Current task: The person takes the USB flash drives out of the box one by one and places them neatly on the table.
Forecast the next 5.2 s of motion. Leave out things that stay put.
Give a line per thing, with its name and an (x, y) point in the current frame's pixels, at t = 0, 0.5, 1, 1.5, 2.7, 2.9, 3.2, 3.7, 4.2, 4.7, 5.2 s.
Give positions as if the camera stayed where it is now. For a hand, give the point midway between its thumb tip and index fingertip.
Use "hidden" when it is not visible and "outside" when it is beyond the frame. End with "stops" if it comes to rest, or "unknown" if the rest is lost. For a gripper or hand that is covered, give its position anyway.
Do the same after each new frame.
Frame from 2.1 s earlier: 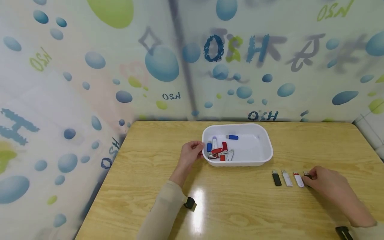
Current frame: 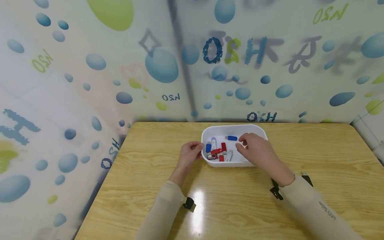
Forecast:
white and silver USB flash drive: (229, 156) (229, 156) (229, 157) (230, 157) (234, 145) (237, 145) (241, 144) (261, 144) (287, 147) (306, 153) (318, 163)
right hand: (236, 145) (228, 152) (225, 156) (227, 155) (230, 148) (233, 147) (237, 146) (257, 145) (282, 146) (300, 152) (314, 162)

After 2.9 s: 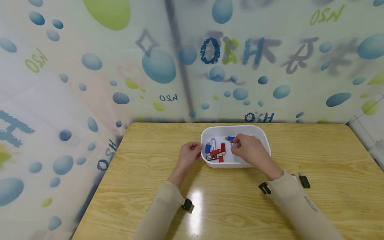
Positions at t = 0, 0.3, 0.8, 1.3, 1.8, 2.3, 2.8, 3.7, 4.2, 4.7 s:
white and silver USB flash drive: (235, 145) (239, 145) (259, 144) (285, 147) (303, 154) (315, 164) (316, 172) (314, 180) stops
right hand: (231, 148) (235, 146) (255, 145) (280, 146) (298, 153) (311, 162) (313, 169) (310, 178) (310, 179) unknown

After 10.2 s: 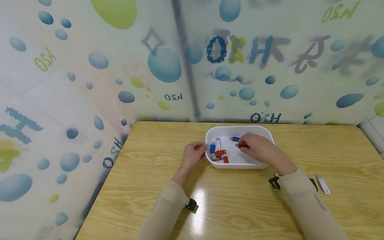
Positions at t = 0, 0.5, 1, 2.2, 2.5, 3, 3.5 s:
red USB flash drive: (241, 145) (257, 138) (278, 138) (310, 159) (318, 163) (328, 169) (333, 175)
right hand: (238, 149) (253, 142) (273, 142) (305, 161) (314, 166) (324, 172) (329, 175)

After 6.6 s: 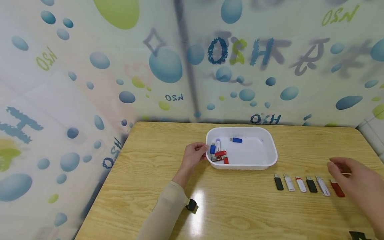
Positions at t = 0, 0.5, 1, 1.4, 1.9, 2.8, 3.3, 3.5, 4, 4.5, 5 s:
red swivel USB flash drive: (226, 160) (226, 160) (226, 160) (226, 160) (226, 160) (226, 160) (226, 161) (226, 161) (226, 159) (226, 155) (230, 149)
right hand: (328, 161) (291, 151) (264, 148) (247, 146) (231, 147) (222, 152) (223, 159) (222, 160) (224, 159) (224, 156) (228, 153)

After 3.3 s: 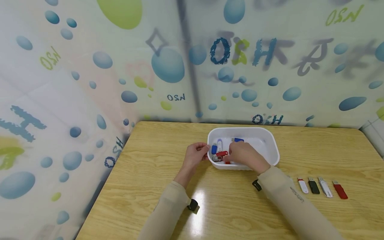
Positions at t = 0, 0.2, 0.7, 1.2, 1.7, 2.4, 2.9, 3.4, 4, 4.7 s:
red swivel USB flash drive: (227, 161) (227, 161) (227, 159) (228, 155) (232, 149) (248, 149) (267, 148) (291, 148) (308, 151) (335, 160)
right hand: (224, 159) (224, 160) (225, 159) (226, 156) (229, 153) (244, 150) (260, 150) (283, 149) (301, 152) (332, 162)

